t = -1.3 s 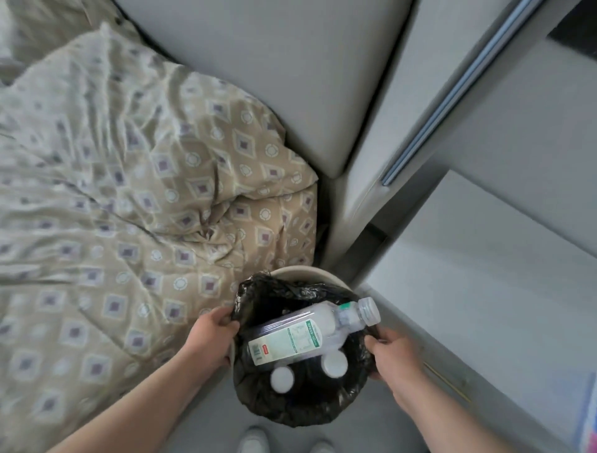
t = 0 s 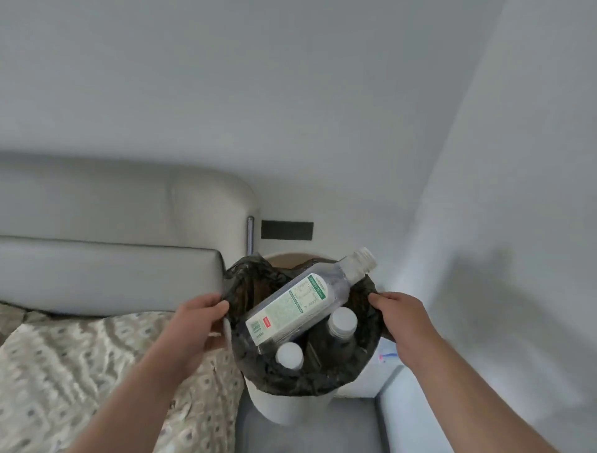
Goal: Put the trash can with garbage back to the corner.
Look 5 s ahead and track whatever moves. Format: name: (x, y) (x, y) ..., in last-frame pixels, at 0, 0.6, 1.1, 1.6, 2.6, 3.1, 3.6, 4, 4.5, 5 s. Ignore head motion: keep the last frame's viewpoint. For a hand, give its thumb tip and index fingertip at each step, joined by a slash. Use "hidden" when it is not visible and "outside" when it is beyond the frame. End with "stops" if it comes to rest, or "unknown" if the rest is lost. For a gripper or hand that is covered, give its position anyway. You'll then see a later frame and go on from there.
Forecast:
white trash can with black liner and bottles: (300, 334) outside hidden hidden hidden hidden hidden hidden hidden hidden
left hand: (227, 307)/(239, 305) outside unknown
right hand: (370, 299)/(366, 302) outside unknown

